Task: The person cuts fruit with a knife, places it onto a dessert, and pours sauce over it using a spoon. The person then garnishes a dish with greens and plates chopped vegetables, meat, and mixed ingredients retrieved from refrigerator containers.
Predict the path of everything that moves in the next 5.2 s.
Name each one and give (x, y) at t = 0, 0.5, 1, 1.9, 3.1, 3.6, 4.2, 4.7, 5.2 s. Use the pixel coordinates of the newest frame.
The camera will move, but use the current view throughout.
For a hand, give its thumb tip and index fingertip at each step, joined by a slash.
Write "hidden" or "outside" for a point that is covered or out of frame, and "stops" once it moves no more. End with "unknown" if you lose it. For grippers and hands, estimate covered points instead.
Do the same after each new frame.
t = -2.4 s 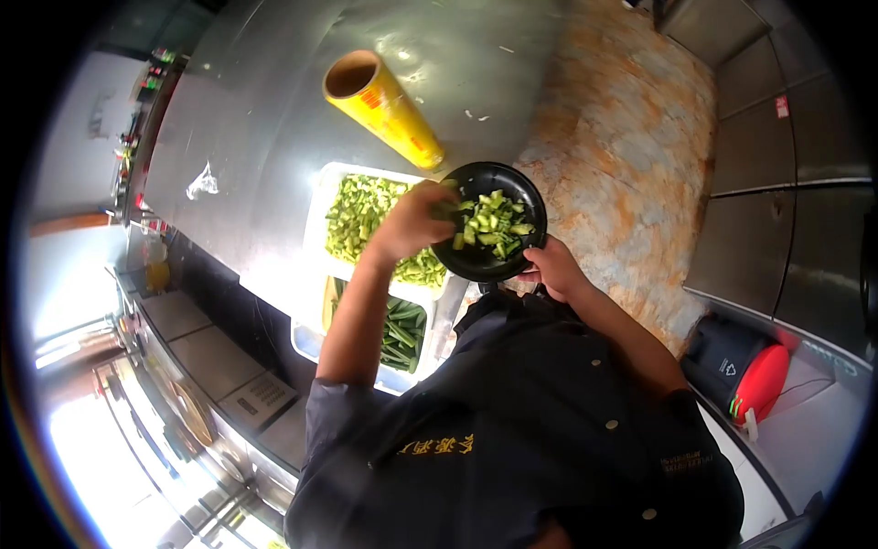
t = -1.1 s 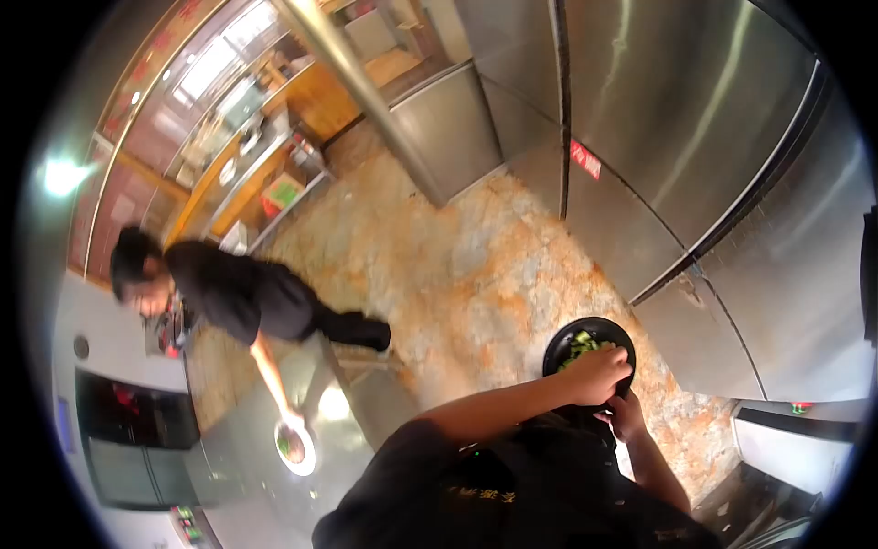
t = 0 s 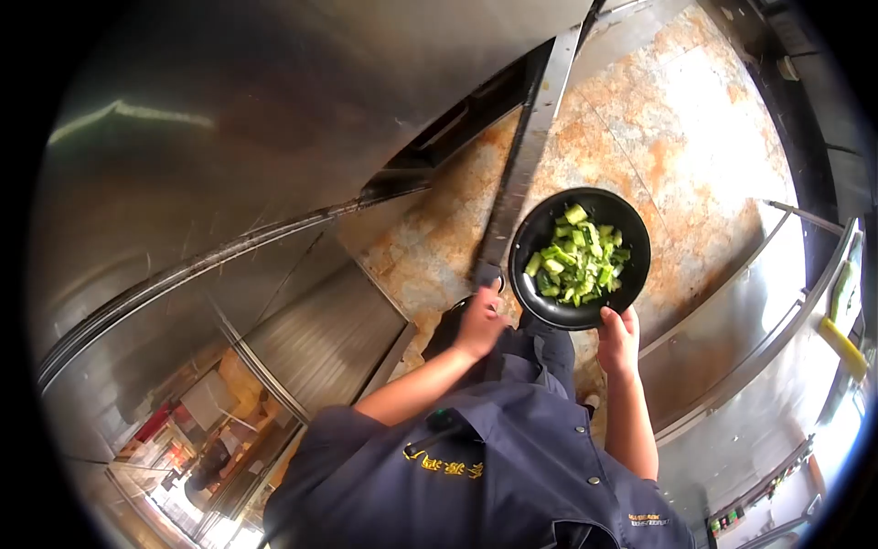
black bowl: (580, 258) (587, 245) (497, 193) (500, 164) (503, 160) (502, 161) (531, 257) (580, 432) (637, 474)
steel refrigerator door with red label: (527, 154) (553, 129) (596, 219) (596, 219) (596, 219) (596, 219) (596, 219) (596, 219) (592, 245)
left hand: (508, 320)/(500, 298) (522, 293)/(530, 287) (436, 138)/(435, 122) (430, 70)/(429, 63) (466, 98)/(450, 74) (446, 81)/(434, 61) (541, 260)/(539, 257) (584, 481)/(607, 486) (655, 321)/(648, 304)
right hand: (605, 309)/(605, 288) (607, 291)/(612, 272) (523, 219)/(524, 210) (524, 191)/(520, 182) (524, 191)/(520, 183) (523, 189)/(520, 183) (548, 303)/(548, 286) (555, 456)/(563, 444) (613, 485)/(618, 480)

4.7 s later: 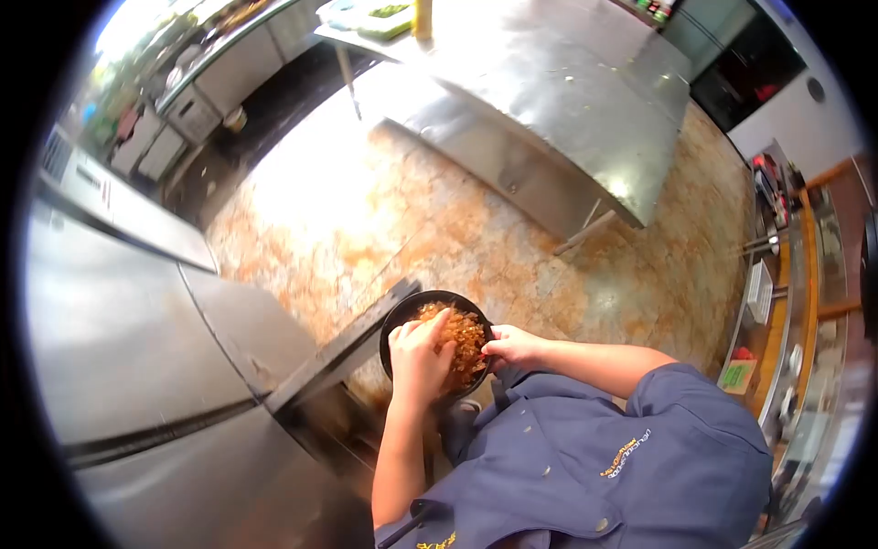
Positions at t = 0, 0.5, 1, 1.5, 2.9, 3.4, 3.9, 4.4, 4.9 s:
black bowl: (439, 344) (570, 169) (586, 129) stops
gray-brown flared ceramic bowl: hidden hidden hidden (786, 407) (786, 407) (787, 407) (780, 416) (745, 366) (702, 293)
steel refrigerator door with red label: (343, 354) (366, 333) hidden hidden hidden hidden hidden (349, 420) (349, 420)
left hand: (451, 341)/(445, 317) (369, 294)/(362, 304) (465, 182)/(454, 187) (606, 177)/(599, 179) (752, 290)/(750, 289) (775, 325)/(774, 326) (784, 370)/(783, 376) (748, 392)/(746, 393) (674, 434)/(667, 436)
right hand: (481, 350)/(470, 346) (588, 195)/(582, 191) (578, 158)/(576, 159) (613, 361)/(607, 365) (780, 400)/(779, 399) (788, 407)/(785, 407) (782, 408)/(781, 412) (750, 356)/(751, 359) (718, 298)/(714, 299)

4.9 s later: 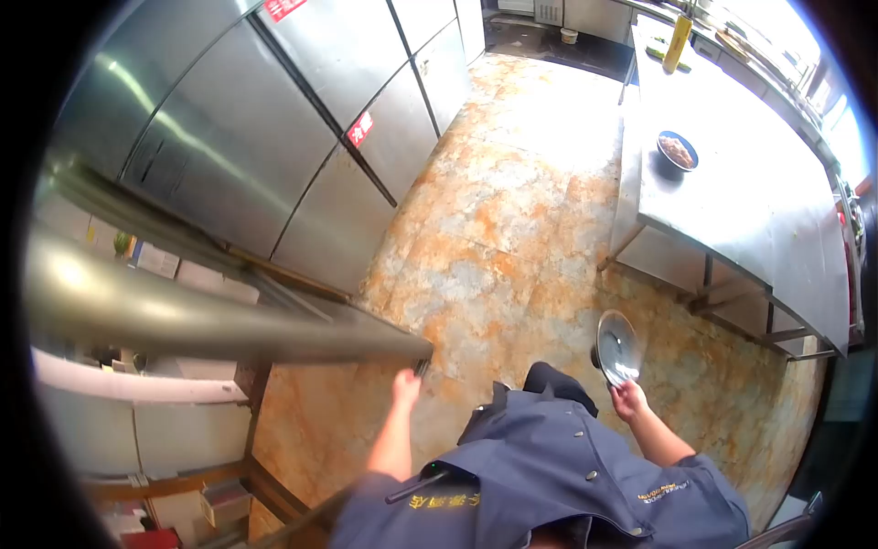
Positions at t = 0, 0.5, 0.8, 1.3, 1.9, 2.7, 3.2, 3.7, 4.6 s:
gray-brown flared ceramic bowl: (616, 349) (562, 219) (507, 152) (443, 105) (439, 134) (416, 150) stops
steel refrigerator door with red label: (398, 135) (398, 135) (398, 139) (439, 118) (499, 124) stops
left hand: (417, 380)/(414, 375) (375, 149)/(366, 147) (362, 132)/(356, 132) (443, 143)/(443, 137) (386, 160)/(378, 161) (380, 167)/(371, 169) (369, 161)/(367, 162) (417, 145)/(414, 141) (378, 166)/(377, 170)
right hand: (620, 380)/(617, 375) (569, 237)/(569, 237) (512, 145)/(512, 146) (464, 88)/(464, 90) (450, 119)/(450, 122) (426, 145)/(425, 147) (423, 151)/(421, 153) stops

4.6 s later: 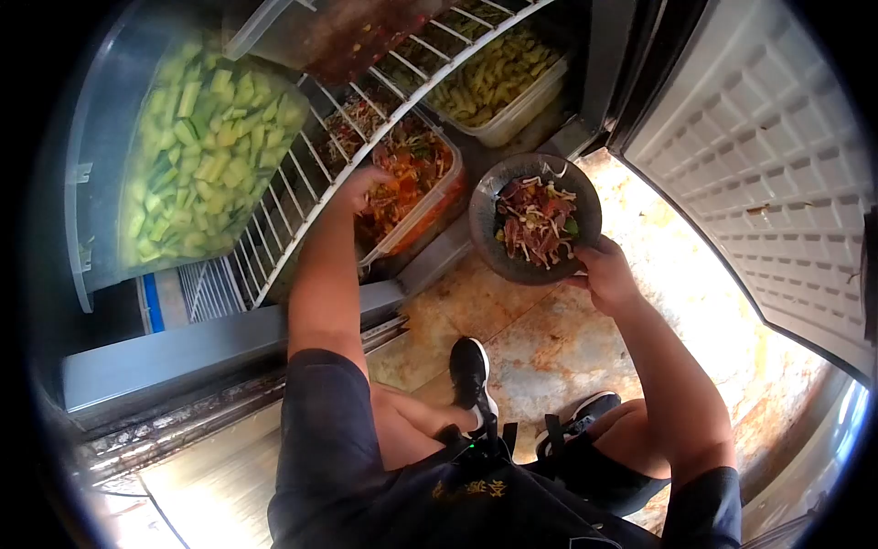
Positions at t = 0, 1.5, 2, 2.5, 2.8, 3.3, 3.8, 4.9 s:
gray-brown flared ceramic bowl: (535, 218) (531, 227) (527, 222) (524, 219) (535, 222) (533, 217) (630, 315) hidden
left hand: (393, 178)/(393, 178) (435, 179)/(410, 183) (404, 168)/(393, 163) (415, 171)/(408, 142) (531, 228)/(539, 190) (391, 152)/(386, 138) (420, 185)/(408, 152) unknown
right hand: (576, 247)/(566, 240) (573, 254)/(563, 246) (566, 248)/(556, 241) (560, 246)/(552, 238) (568, 252)/(557, 240) (576, 250)/(565, 239) (685, 397)/(670, 365) unknown

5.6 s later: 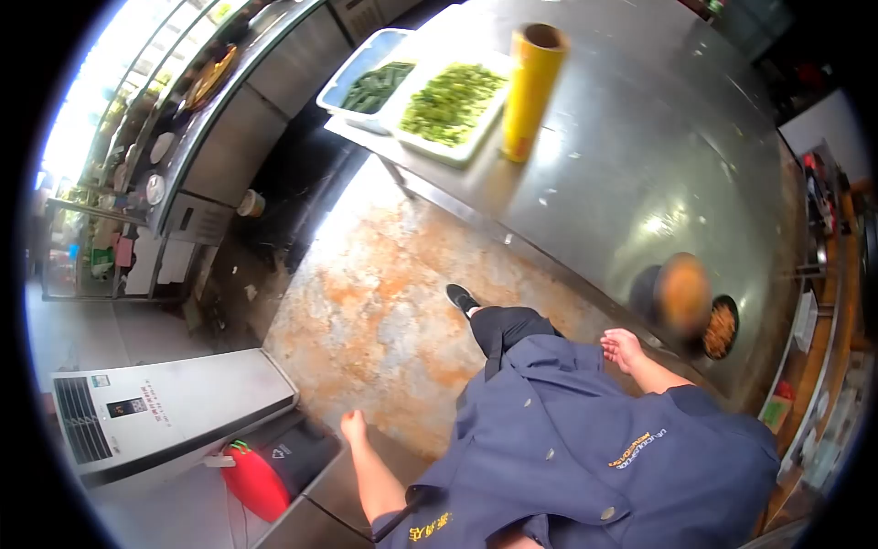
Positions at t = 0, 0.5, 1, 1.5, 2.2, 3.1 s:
left hand: (359, 413)/(361, 417) (289, 370)/(291, 377) (213, 161)/(213, 167) (249, 107)/(249, 112) outside outside
right hand: (607, 332)/(604, 331) (347, 152)/(350, 151) (315, 62)/(318, 62) (342, 66)/(341, 68) outside outside

